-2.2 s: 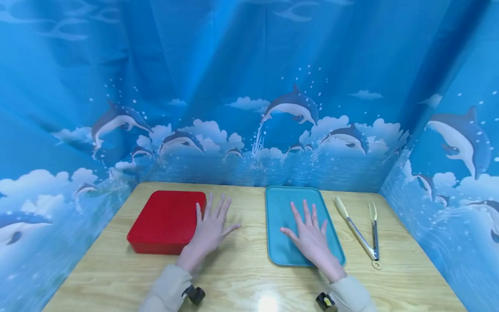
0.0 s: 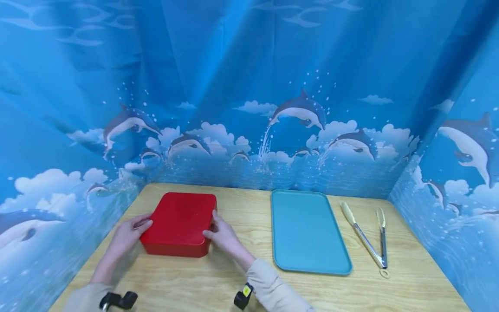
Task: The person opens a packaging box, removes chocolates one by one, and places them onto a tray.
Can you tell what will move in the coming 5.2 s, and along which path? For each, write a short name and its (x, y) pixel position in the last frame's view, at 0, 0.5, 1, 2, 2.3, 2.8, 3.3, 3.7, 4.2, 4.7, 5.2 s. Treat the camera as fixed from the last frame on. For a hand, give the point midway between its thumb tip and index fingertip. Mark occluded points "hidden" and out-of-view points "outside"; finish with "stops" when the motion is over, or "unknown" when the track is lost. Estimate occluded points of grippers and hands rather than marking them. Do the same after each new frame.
red chocolate box base: (175, 249) (189, 248) (202, 248) (227, 250) (233, 252) (239, 256) stops
red square box lid: (180, 218) (192, 218) (205, 218) (230, 220) (236, 221) (241, 223) stops
left hand: (150, 217) (163, 216) (176, 217) (201, 219) (207, 221) (211, 223) stops
right hand: (207, 221) (220, 221) (232, 221) (258, 225) (264, 225) (269, 229) (271, 231) (271, 230) (269, 236) stops

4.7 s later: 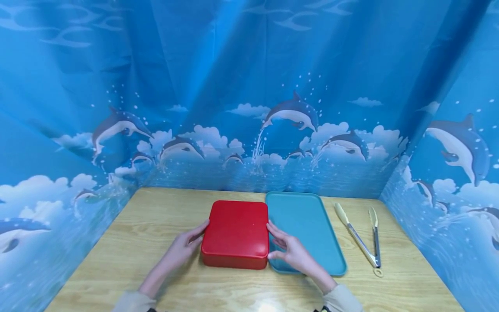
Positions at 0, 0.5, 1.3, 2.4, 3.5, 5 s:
red square box lid: (237, 228) (237, 226) (236, 219) (243, 202) (245, 221) (198, 221)
left hand: (205, 229) (205, 228) (203, 217) (206, 199) (213, 215) (164, 217)
right hand: (264, 239) (264, 239) (264, 231) (278, 202) (279, 207) (229, 216)

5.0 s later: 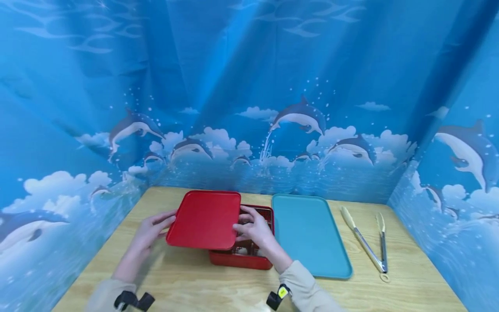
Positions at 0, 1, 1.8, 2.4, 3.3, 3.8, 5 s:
red square box lid: (206, 219) (165, 232) (164, 243) (172, 240) stops
left hand: (174, 214) (136, 228) (137, 236) (143, 234) (174, 206) (212, 204) (224, 219)
right hand: (236, 215) (190, 235) (186, 249) (186, 247) (213, 216) (265, 195) (366, 221)

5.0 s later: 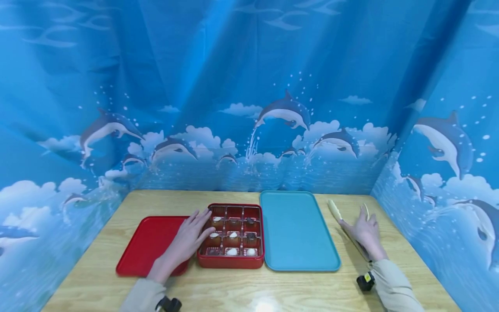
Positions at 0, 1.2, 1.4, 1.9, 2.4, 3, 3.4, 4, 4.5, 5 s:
metal tongs with cream tips: (356, 234) (350, 222) (345, 219) (324, 209) (306, 209) (273, 192) (255, 187) (231, 187) (223, 189) (231, 187)
right hand: (352, 214) (342, 207) (337, 203) (315, 196) (287, 196) (250, 192) (234, 195) (219, 201) (215, 209) (218, 201)

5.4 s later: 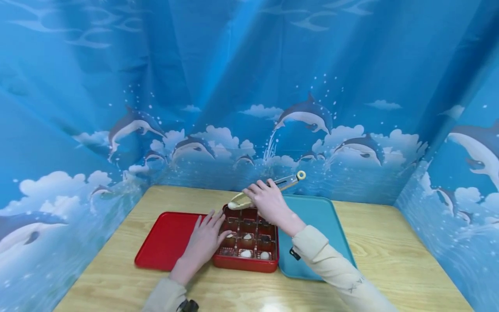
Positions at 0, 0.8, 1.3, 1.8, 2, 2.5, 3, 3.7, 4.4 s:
metal tongs with cream tips: (267, 190) (315, 192) (324, 199) (322, 203) (323, 202) (316, 197) (295, 193) (270, 190) (262, 196)
white chocolate: (232, 205) (275, 191) (288, 203) stops
right hand: (247, 197) (292, 188) (301, 201) (300, 203) (299, 200) (290, 194) (270, 196) (253, 201) (252, 211)

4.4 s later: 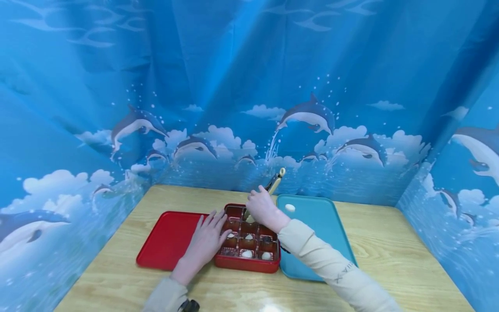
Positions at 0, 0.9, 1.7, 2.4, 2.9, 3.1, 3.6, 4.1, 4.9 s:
metal tongs with cream tips: (264, 196) (283, 197) (331, 199) (343, 204) (342, 206) (346, 203) (347, 200) (323, 194) (293, 192)
brown chocolate: hidden (249, 209) (292, 198) (308, 208) stops
right hand: (253, 211) (262, 204) (305, 197) (319, 204) (318, 203) (322, 197) (320, 194) (296, 195) (274, 205)

